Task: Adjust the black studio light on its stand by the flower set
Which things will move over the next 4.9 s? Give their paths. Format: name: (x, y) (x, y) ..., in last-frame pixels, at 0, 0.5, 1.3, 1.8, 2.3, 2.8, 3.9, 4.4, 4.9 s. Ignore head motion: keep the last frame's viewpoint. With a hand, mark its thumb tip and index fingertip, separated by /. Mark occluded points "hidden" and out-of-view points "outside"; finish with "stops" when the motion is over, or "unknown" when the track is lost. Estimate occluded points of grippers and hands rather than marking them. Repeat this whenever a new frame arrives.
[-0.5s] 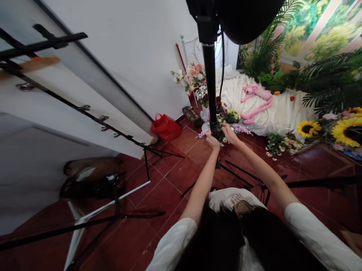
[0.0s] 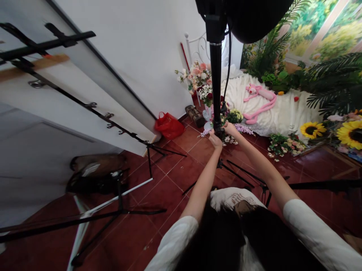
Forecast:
black studio light with reflector on stand: (216, 75) (216, 73) (216, 77) (247, 132) stops
black studio light with red stripe on stand: (339, 185) (339, 185) (339, 185) (339, 185) outside outside outside outside outside
left hand: (209, 130)/(216, 130) (209, 130)/(215, 128) (211, 137)/(215, 134) (264, 155)/(264, 155) unknown
right hand: (220, 129)/(223, 129) (223, 130)/(215, 135) (245, 140)/(242, 140) (300, 184)/(300, 181) (346, 199)/(344, 200) (341, 191)/(349, 205) (351, 166)/(360, 171) outside outside

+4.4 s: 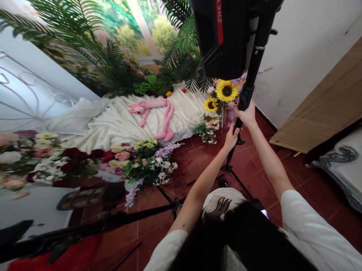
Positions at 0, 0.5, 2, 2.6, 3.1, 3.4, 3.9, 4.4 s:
black studio light with red stripe on stand: (229, 34) (226, 41) (226, 43) (229, 147) stops
right hand: (228, 102)/(234, 101) (242, 130)/(246, 127) (242, 136)/(240, 149) (233, 149)/(230, 157) (200, 158)/(203, 166) (168, 177)/(176, 183) (95, 209)/(122, 207) (104, 206)/(116, 207)

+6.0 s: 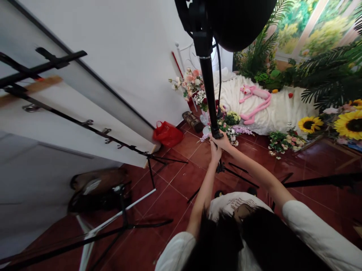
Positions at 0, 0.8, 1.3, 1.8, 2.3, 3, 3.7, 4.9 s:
black studio light with reflector on stand: (208, 81) (204, 43) (203, 40) (203, 44) (203, 43) (203, 43) (202, 54) (230, 144)
black studio light with red stripe on stand: (337, 181) (337, 181) (337, 181) (337, 181) (337, 181) (337, 181) (337, 181) outside
left hand: (220, 141)/(215, 136) (215, 129)/(219, 133) (216, 131)/(219, 135) (216, 131)/(219, 136) (216, 131)/(219, 136) (216, 131)/(219, 135) (217, 136)/(215, 133) outside
right hand: (209, 137)/(211, 134) (202, 122)/(206, 120) (229, 144)/(226, 136) (222, 134)/(219, 130) (217, 132)/(219, 131) (224, 136)/(223, 134) (226, 137)/(229, 138) (350, 193)/(341, 188)

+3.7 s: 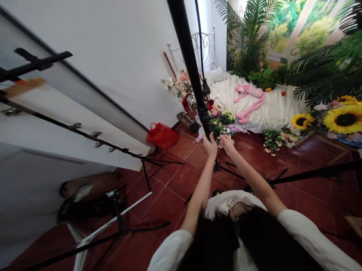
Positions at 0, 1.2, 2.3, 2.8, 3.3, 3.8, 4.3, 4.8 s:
black studio light with reflector on stand: (189, 53) (222, 142) stops
black studio light with red stripe on stand: (334, 170) outside outside outside outside outside outside outside
left hand: (210, 134)/(209, 132) (361, 160)/(356, 171) (361, 159)/(348, 172) outside/(348, 172) (358, 156)/(347, 171) (353, 149)/(355, 170) (340, 149)/(353, 158) (349, 155)/(346, 169)
right hand: (220, 135)/(222, 137) (338, 184)/(330, 179) (332, 178)/(335, 176) (339, 177)/(346, 182) outside outside (351, 152)/outside (339, 190)/(334, 188)

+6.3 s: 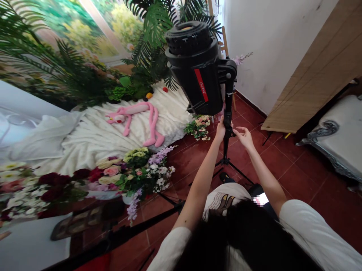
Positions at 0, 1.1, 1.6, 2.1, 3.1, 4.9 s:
black studio light with red stripe on stand: (200, 72) (185, 115) stops
left hand: (223, 115)/(231, 123) outside/(102, 251) (74, 259)/(104, 236) (77, 261)/(105, 235) (78, 260)/(105, 235) (69, 266)/(98, 234)
right hand: (233, 129)/(237, 128) (156, 193)/(162, 190) (90, 232)/(119, 222) (97, 236)/(112, 227) (103, 230)/(111, 229) (89, 264)/(60, 258)

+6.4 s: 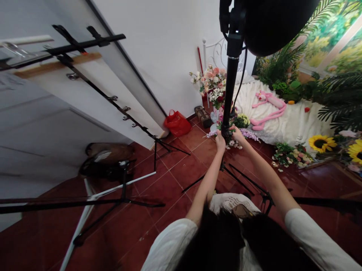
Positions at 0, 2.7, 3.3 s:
black studio light with reflector on stand: (231, 77) (212, 73) (212, 73)
black studio light with red stripe on stand: (339, 203) (339, 203) outside
right hand: (227, 132)/(229, 130) (301, 172)/(300, 172) (351, 224)/(344, 214)

